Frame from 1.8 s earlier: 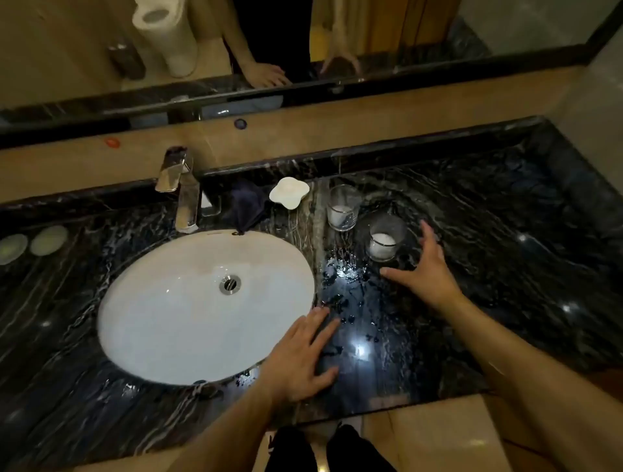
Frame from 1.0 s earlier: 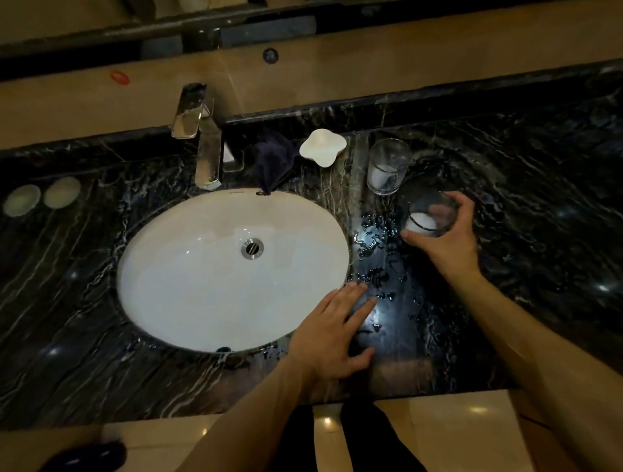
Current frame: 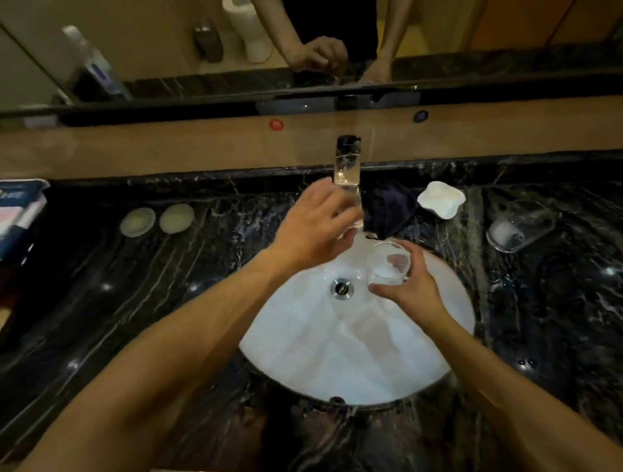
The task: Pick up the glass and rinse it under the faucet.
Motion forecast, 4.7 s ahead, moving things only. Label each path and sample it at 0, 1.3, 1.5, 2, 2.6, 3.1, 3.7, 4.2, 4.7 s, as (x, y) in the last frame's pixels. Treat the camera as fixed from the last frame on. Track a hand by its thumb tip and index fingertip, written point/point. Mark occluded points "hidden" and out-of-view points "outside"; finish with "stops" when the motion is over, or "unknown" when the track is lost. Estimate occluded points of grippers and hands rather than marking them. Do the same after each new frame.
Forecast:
clear drinking glass: (388, 265) (353, 248) (355, 250) (355, 258) (353, 251) (348, 261) (350, 258) (348, 259) (354, 254)
left hand: (349, 221)/(349, 209) (337, 175)/(340, 151) (277, 241)/(273, 229) (244, 311)/(228, 277) stops
right hand: (368, 287)/(393, 242) (338, 268)/(359, 225) (340, 272)/(360, 231) (340, 282)/(362, 239) (338, 265)/(365, 234) (334, 280)/(353, 240) (333, 275)/(360, 241) (331, 272)/(359, 241) (338, 266)/(366, 234)

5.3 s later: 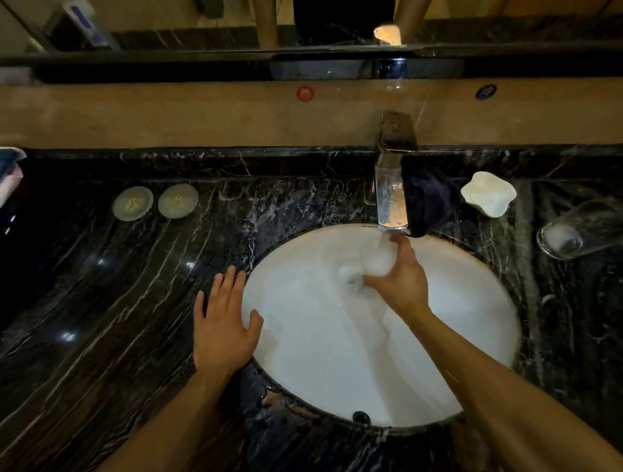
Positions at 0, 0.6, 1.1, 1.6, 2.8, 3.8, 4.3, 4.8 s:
clear drinking glass: (379, 257) (427, 284) (427, 285) (384, 260) (373, 259) (375, 259) (374, 265) (360, 291)
right hand: (357, 277)/(388, 237) (418, 313)/(410, 268) (415, 314)/(414, 270) (367, 279)/(389, 240) (358, 280)/(375, 242) (360, 280)/(381, 241) (361, 286)/(379, 247) (358, 275)/(364, 269)

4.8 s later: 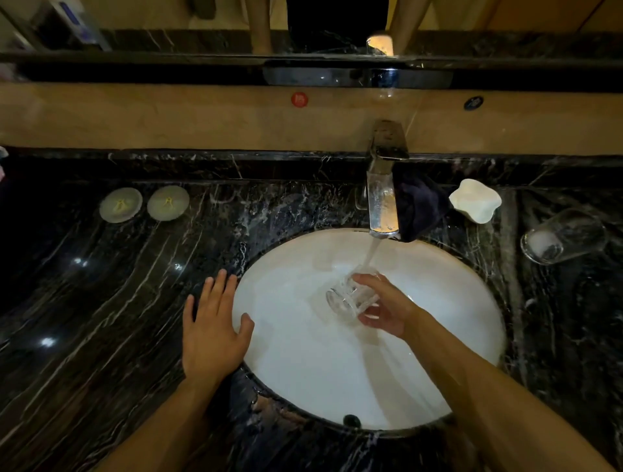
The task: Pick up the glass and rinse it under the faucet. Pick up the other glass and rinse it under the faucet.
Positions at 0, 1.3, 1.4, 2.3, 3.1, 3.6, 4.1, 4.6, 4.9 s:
clear drinking glass: (351, 295) (408, 284) (410, 288) (559, 343) outside outside outside stops
clear drinking glass: (562, 236) (562, 236) (562, 236) (562, 236) (562, 236) (562, 236) (562, 236) (562, 237) (553, 254)
chrome faucet lever: (389, 140) (384, 149) (383, 152) (388, 155) stops
left hand: (244, 315)/(232, 278) (384, 183)/(387, 173) (371, 200)/(380, 188) (481, 357)/(474, 330) (555, 466)/(564, 405) (556, 460)/(564, 401) (549, 459)/(556, 399) (551, 460)/(558, 401) (552, 463)/(558, 406)
right hand: (350, 279)/(355, 273) (391, 304)/(423, 259) (395, 309)/(425, 263) (536, 359)/(592, 320) outside outside (569, 260)/outside (546, 247)/(579, 216) (532, 262)/(560, 226)

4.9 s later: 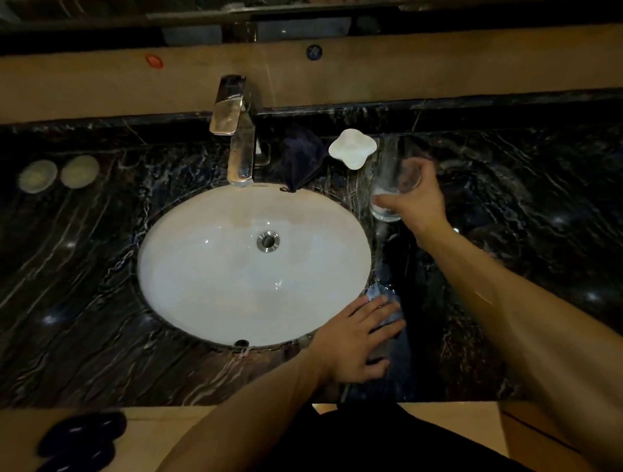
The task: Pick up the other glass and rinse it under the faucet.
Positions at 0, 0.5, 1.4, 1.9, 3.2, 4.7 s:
clear drinking glass: (394, 191) (292, 221) (256, 199) (254, 209) (267, 212) (265, 215)
chrome faucet lever: (227, 107) (227, 107) (227, 94) stops
left hand: (387, 360)/(400, 319) (242, 230)/(241, 228) (217, 107)/(233, 90) (158, 235)/(150, 206) (145, 250)/(135, 222) (146, 252)/(137, 223)
right hand: (372, 199)/(400, 165) (274, 237)/(296, 200) (237, 214)/(263, 174) (238, 227)/(258, 187) (250, 226)/(272, 191) (246, 229)/(274, 199)

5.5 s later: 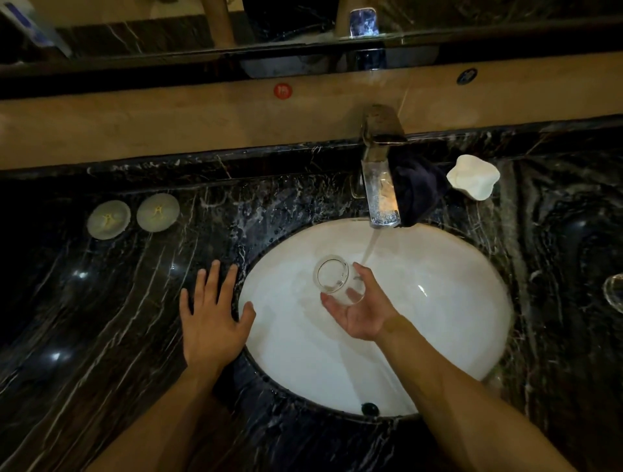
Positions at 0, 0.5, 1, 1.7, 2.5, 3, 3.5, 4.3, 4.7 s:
clear drinking glass: (340, 279) (362, 251) (372, 249) (376, 257) (370, 259) (379, 253) (361, 268) (363, 252) (374, 247)
right hand: (346, 264)/(335, 284) (341, 265)/(370, 233) (351, 264)/(376, 230) (356, 269)/(384, 240) (353, 277)/(375, 242) (359, 265)/(389, 236) (363, 252)/(360, 258) (346, 267)/(370, 235) (354, 262)/(377, 229)

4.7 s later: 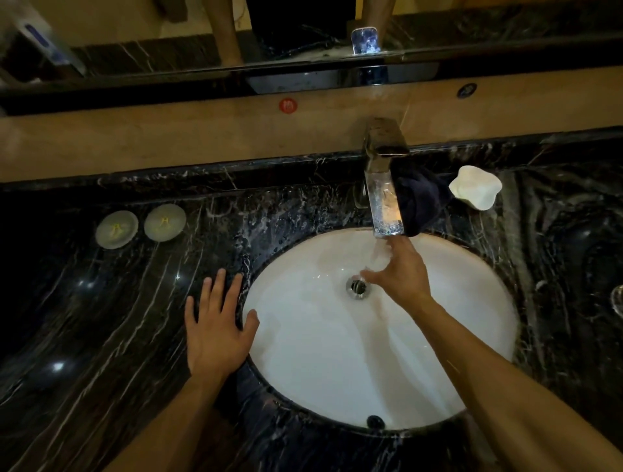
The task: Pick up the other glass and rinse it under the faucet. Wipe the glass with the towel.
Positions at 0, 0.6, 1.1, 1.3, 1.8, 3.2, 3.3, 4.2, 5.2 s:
clear drinking glass: (378, 256) (377, 261) (380, 260) (382, 256) (385, 274) (364, 294) (366, 300) outside (588, 241)
chrome faucet lever: (386, 138) (386, 138) (385, 141) (384, 152) stops
left hand: (252, 311)/(235, 277) (254, 304)/(236, 280) (387, 171)/(394, 138) (377, 199)/(388, 162) (254, 312)/(232, 281) (246, 315)/(230, 275) (247, 316)/(231, 274) (543, 460)/(550, 410) (544, 462)/(552, 409)
right hand: (359, 271)/(380, 238) (360, 278)/(380, 241) (363, 275)/(382, 234) (364, 270)/(385, 233) (372, 296)/(383, 252) (374, 278)/(358, 299) (378, 280)/(373, 296) outside (561, 250)/(606, 215)

